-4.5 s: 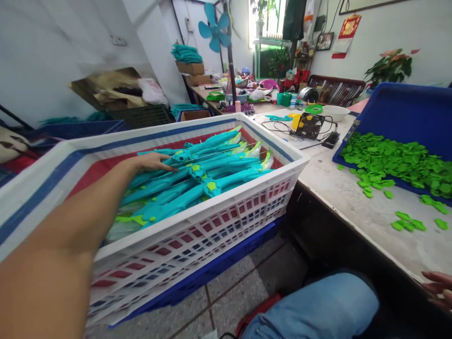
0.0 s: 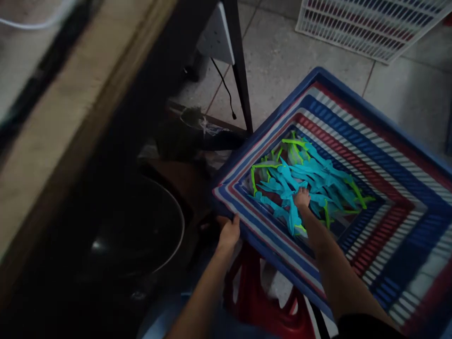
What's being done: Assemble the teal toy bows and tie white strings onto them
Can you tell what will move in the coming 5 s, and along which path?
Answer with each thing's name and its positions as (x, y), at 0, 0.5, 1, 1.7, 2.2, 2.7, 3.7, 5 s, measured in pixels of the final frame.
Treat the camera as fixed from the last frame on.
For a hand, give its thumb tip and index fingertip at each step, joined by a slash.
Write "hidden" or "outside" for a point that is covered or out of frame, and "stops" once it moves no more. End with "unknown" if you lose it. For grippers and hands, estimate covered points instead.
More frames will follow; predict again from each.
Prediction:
teal toy bow with green tips: hidden hidden (287, 185) hidden hidden outside outside outside
teal toy bow with green tips: hidden hidden (292, 208) hidden hidden outside outside outside

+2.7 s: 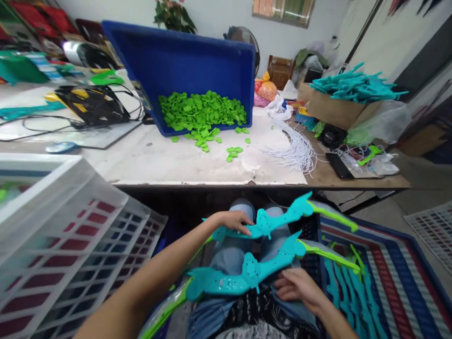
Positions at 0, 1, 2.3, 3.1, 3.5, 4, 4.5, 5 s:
teal toy bow with green tips: (263, 224) (267, 223) (266, 223) (260, 219) (259, 217) (263, 214) stops
teal toy bow with green tips: (251, 272) (268, 269) (267, 273) stops
small green plastic cap: hidden (256, 170) (271, 222) (261, 219) (259, 212) hidden hidden hidden
small green plastic cap: hidden hidden hidden (235, 146) (255, 161) (265, 179) (263, 205) (264, 212)
left hand: (255, 238)/(252, 237) (269, 296)/(277, 264) (274, 217)/(268, 213) (261, 228)/(262, 209) (256, 225)/(261, 214) (264, 212)/(257, 216) (264, 212)/(261, 217) (267, 216)/(259, 218)
right hand: (280, 273)/(280, 282) (258, 169)/(256, 168) (269, 223)/(270, 217) (234, 151)/(232, 148) (255, 166)/(253, 163) (265, 192)/(264, 190) (264, 223)/(261, 222) (262, 225)/(263, 209)

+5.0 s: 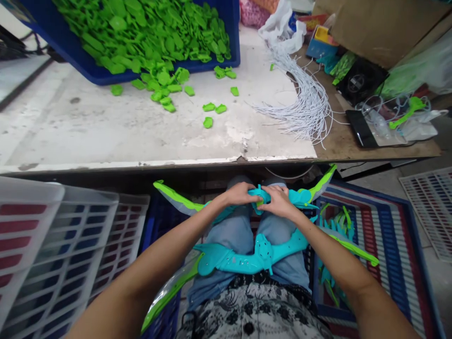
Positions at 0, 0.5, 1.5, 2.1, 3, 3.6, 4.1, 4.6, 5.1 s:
teal toy bow with green tips: (263, 253) (263, 253) (263, 253) (261, 254) (261, 241) (260, 240) (263, 245) stops
small green plastic cap: (208, 122) (208, 122) (207, 124) (263, 148) (265, 243) (263, 245) (263, 245) (262, 239) hidden
small green plastic cap: (221, 109) (221, 109) (221, 109) (221, 109) (221, 109) (221, 109) (221, 109) (222, 108) (250, 133)
left hand: (263, 199)/(254, 199) (261, 200)/(254, 197) (253, 216)/(268, 206) (261, 247)/(258, 236) (265, 234)/(265, 231) (269, 242)/(266, 233) (262, 245)/(260, 224) (254, 264)/(262, 234) (259, 248)/(259, 243)
right hand: (257, 206)/(258, 187) (255, 206)/(258, 185) (207, 128)/(205, 121) (257, 148)/(254, 145) (268, 249)/(262, 244) (262, 248)/(263, 229) (262, 230)/(258, 221) (222, 109)/(218, 109) (247, 131)/(248, 125)

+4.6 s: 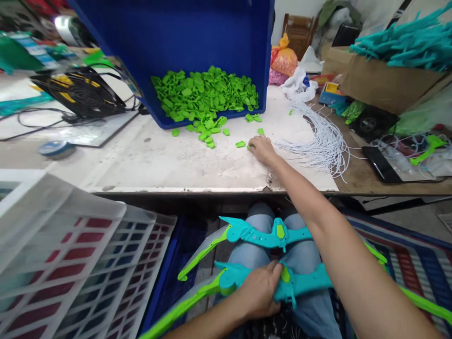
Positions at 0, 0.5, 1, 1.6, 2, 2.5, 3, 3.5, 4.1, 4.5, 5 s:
teal toy bow with green tips: (285, 281) (287, 285) (287, 284) (288, 287) (285, 284) (285, 284) (284, 280) (282, 280) (289, 295) (272, 275) (270, 271)
small green plastic cap: (251, 145) (273, 165) (274, 168) (289, 293) (286, 293) (287, 292) (284, 298) (285, 293) (286, 287) (273, 275) (271, 271)
left hand: (278, 306)/(285, 269) (283, 285)/(282, 279) (286, 284)/(283, 280) (288, 281)/(286, 278) (291, 293)/(281, 277) (294, 296)/(285, 273) (293, 292)/(279, 279) (286, 294)/(280, 272) (277, 301)/(289, 285) (258, 288)/(284, 282) (265, 291)/(277, 277)
right hand: (251, 146)/(247, 146) (271, 164)/(271, 158) (273, 171)/(273, 166) (288, 301)/(285, 282) (283, 297)/(283, 282) (282, 304)/(283, 264) (279, 303)/(281, 260) (278, 301)/(285, 262) (305, 299)/(298, 280) (340, 170)/(346, 170) (361, 194)/(368, 193)

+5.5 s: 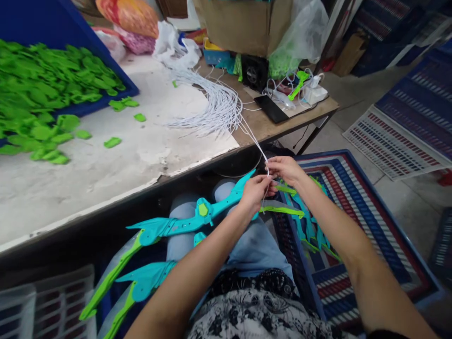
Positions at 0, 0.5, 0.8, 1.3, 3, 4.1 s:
white string: (257, 146) (261, 151) (266, 168) (274, 174) (239, 261) (239, 261)
white string: (254, 137) (260, 144) (265, 158) (273, 165) (306, 202) (303, 193)
left hand: (273, 173)/(275, 176) (282, 181)/(282, 182) (289, 207)/(291, 213) (295, 226)/(294, 225) (179, 293)/(184, 293) (287, 202)/(290, 201)
right hand: (263, 164)/(266, 163) (275, 193)/(275, 195) (291, 199)/(291, 200) (308, 216)/(307, 220) (311, 205)/(308, 210) (299, 195)/(294, 195)

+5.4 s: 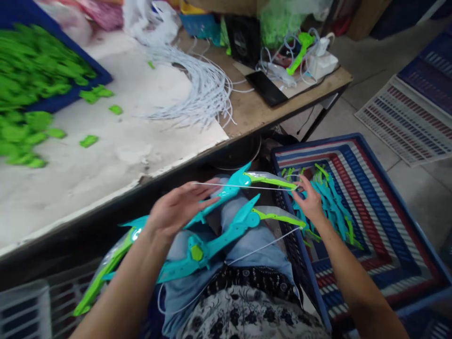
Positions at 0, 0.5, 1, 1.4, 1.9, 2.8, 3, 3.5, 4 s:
teal toy bow with green tips: (198, 207) (179, 216) (103, 252) (114, 233) (105, 238) (113, 240) hidden hidden hidden
white string: (244, 186) (194, 234) (199, 240) (101, 263) (113, 247) (96, 257) (91, 263) (98, 279) (42, 304)
left hand: (199, 187)/(200, 189) (93, 239)/(102, 233) (64, 256)/(103, 245) outside/(25, 279) outside/(20, 263) outside outside/(2, 262) outside/(21, 276) outside/(29, 275)
right hand: (293, 190)/(297, 174) (272, 182)/(269, 176) (184, 225)/(170, 220) (195, 203)/(170, 200) (194, 203)/(171, 201) (196, 206)/(175, 201) (158, 210)/(149, 199) outside/(26, 277) outside

